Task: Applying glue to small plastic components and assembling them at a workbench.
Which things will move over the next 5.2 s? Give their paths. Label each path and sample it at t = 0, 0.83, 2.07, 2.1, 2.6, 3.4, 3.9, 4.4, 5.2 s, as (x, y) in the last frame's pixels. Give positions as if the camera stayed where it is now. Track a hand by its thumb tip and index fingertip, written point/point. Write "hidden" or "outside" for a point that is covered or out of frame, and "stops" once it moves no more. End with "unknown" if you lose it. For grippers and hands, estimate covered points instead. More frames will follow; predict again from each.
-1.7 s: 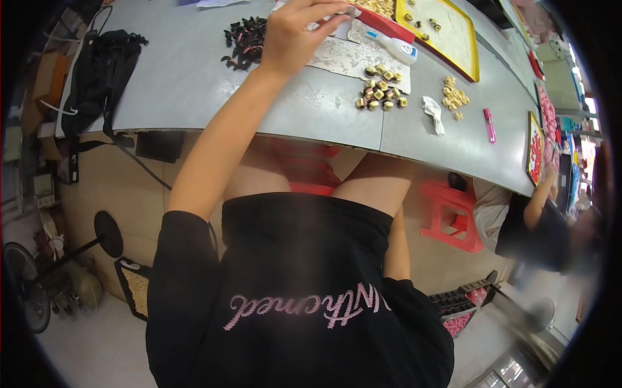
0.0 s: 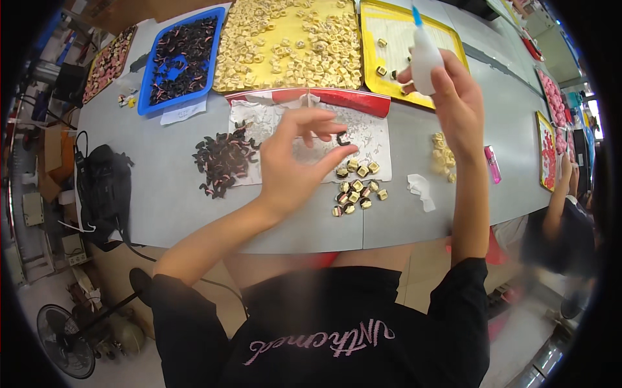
white glue bottle with blue nozzle: (426, 60) (394, 95) (389, 105) (389, 106) (394, 103) (396, 105) (401, 104) (403, 103) (368, 128)
black curved plastic piece: (341, 139) (337, 145) (337, 146) (337, 146) (337, 145) (341, 147) (341, 148) (339, 148) (324, 148)
left hand: (347, 149)/(325, 115) (339, 158)/(313, 125) (338, 157)/(314, 125) (338, 157)/(314, 125) (338, 157)/(313, 124) (342, 160)/(316, 125) (341, 159)/(317, 126) (340, 159)/(315, 126) (331, 161)/(303, 132)
right hand: (426, 70)/(410, 60) (422, 81)/(395, 80) (398, 89)/(388, 101) (398, 90)/(388, 101) (404, 89)/(392, 97) (402, 91)/(394, 97) (407, 90)/(399, 95) (407, 88)/(399, 93) (418, 124)/(434, 113)

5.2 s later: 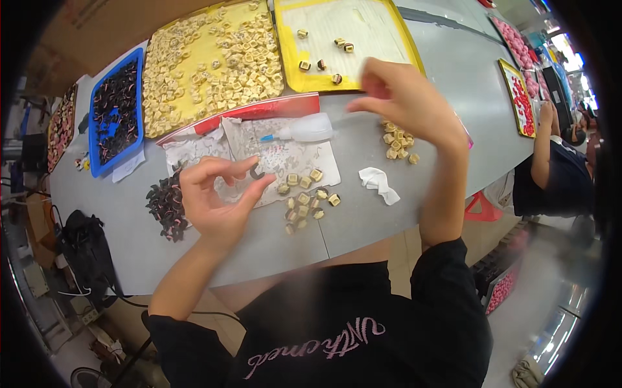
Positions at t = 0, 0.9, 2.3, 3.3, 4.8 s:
black curved plastic piece: (256, 172) (267, 170) (269, 185) (289, 208) (284, 213)
cream square plastic piece: hidden (367, 89) (280, 181) (293, 208) (288, 212)
left hand: (269, 180)/(226, 164) (281, 176)/(250, 160) (277, 187)/(256, 175) (294, 222)/(278, 211) (297, 229)/(277, 209)
right hand: (359, 112)/(376, 95) (371, 93)/(370, 87) (282, 185)/(283, 156) (299, 218)/(294, 157) (295, 223)/(293, 163)

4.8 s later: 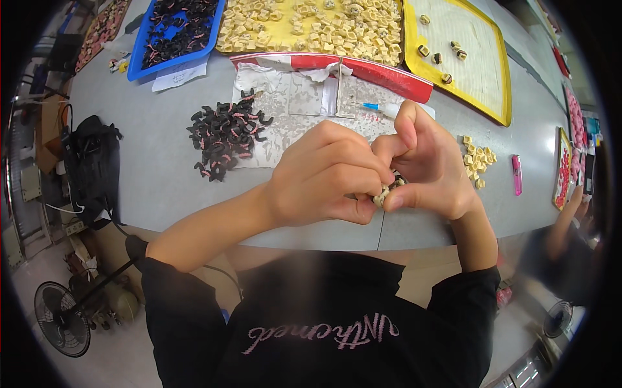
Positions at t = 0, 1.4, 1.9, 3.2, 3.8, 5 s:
white glue bottle with blue nozzle: (400, 112) (400, 112) (400, 112) (407, 103) (432, 66) (455, 94)
black curved plastic piece: (377, 194) (377, 164) hidden hidden hidden hidden
cream square plastic piece: (382, 195) (380, 166) hidden hidden hidden hidden
black curved plastic piece: hidden hidden (234, 96) (254, 77) (366, 112) (371, 132)
left hand: (374, 214)/(381, 189) (252, 65)/(255, 47) (251, 92)/(231, 91) (251, 79)/(248, 69) (364, 122)/(363, 96) (368, 149)/(369, 119)
right hand: (384, 209)/(409, 145) (395, 171)/(399, 159) (421, 138)/(432, 111) (412, 125)/(424, 96) (447, 88)/(437, 54) (488, 87)/(454, 77)

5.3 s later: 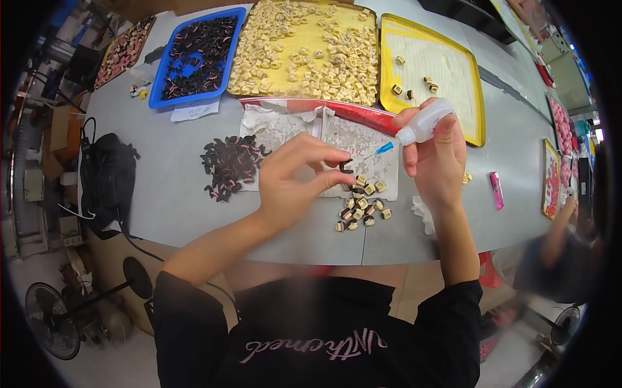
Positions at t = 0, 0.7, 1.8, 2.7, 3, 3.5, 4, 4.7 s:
white glue bottle with blue nozzle: (426, 122) (416, 137) (422, 138) (422, 140) (424, 141) (421, 121) (376, 142) (376, 142)
black curved plastic piece: (345, 166) (349, 181) (349, 183) (353, 186) (354, 187) (336, 174) (303, 144) (326, 153)
left hand: (346, 176)/(344, 155) (357, 193)/(347, 168) (357, 197)/(345, 171) (362, 200)/(350, 176) (363, 200)/(351, 175) (348, 189)/(332, 164) (316, 154)/(299, 134) (335, 164)/(321, 143)
right hand: (455, 114)/(420, 107) (443, 125)/(413, 125) (450, 128)/(420, 129) (452, 132)/(423, 129) (454, 134)/(425, 129) (428, 121)/(421, 108) (420, 144)/(431, 134) (434, 133)/(427, 125)

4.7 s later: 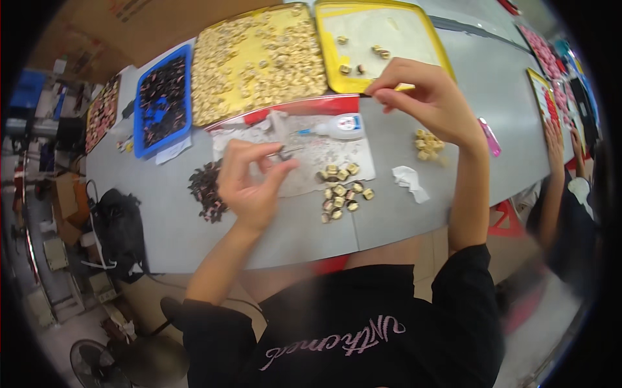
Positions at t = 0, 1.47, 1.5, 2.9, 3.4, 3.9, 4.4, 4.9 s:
black curved plastic piece: (284, 154) (309, 175) (309, 175) (322, 208) (337, 191) hidden hidden hidden
cream square plastic piece: (372, 94) (314, 171) (314, 172) (327, 208) (338, 187) hidden hidden hidden
black curved plastic piece: hidden hidden hidden hidden hidden hidden (244, 159) (236, 126)
left hand: (298, 161)/(276, 147) (319, 186)/(303, 163) (320, 187)/(304, 163) (328, 213)/(319, 202) (247, 178)/(226, 175) (245, 176)/(231, 172) (245, 168)/(233, 162) (243, 136)/(230, 125)
right hand: (385, 99)/(376, 94) (317, 179)/(318, 147) (318, 180)/(319, 144) (332, 220)/(329, 160) (344, 193)/(340, 179) (347, 140)/(350, 120) (352, 143)/(350, 118) (348, 141)/(345, 115)

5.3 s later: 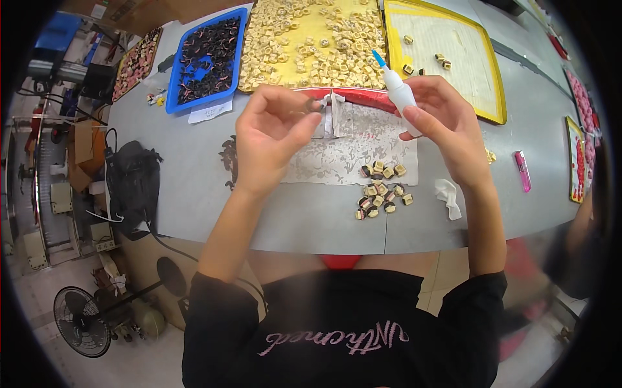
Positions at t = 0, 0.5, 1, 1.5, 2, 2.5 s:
white glue bottle with blue nozzle: (403, 101) (403, 100) (404, 100) (404, 102) (403, 104) (426, 94)
black curved plastic piece: (317, 106) (339, 127) (352, 136) (355, 144) (356, 140) (353, 145)
left hand: (314, 120)/(299, 101) (339, 145)/(331, 128) (352, 151)/(351, 132) (355, 159)/(353, 141) (356, 152)/(364, 130) (354, 158)/(352, 136)
right hand: (406, 110)/(402, 87) (418, 94)/(394, 84) (419, 95)/(395, 84) (420, 97)/(396, 86) (421, 99)/(395, 86) (444, 84)/(423, 75)

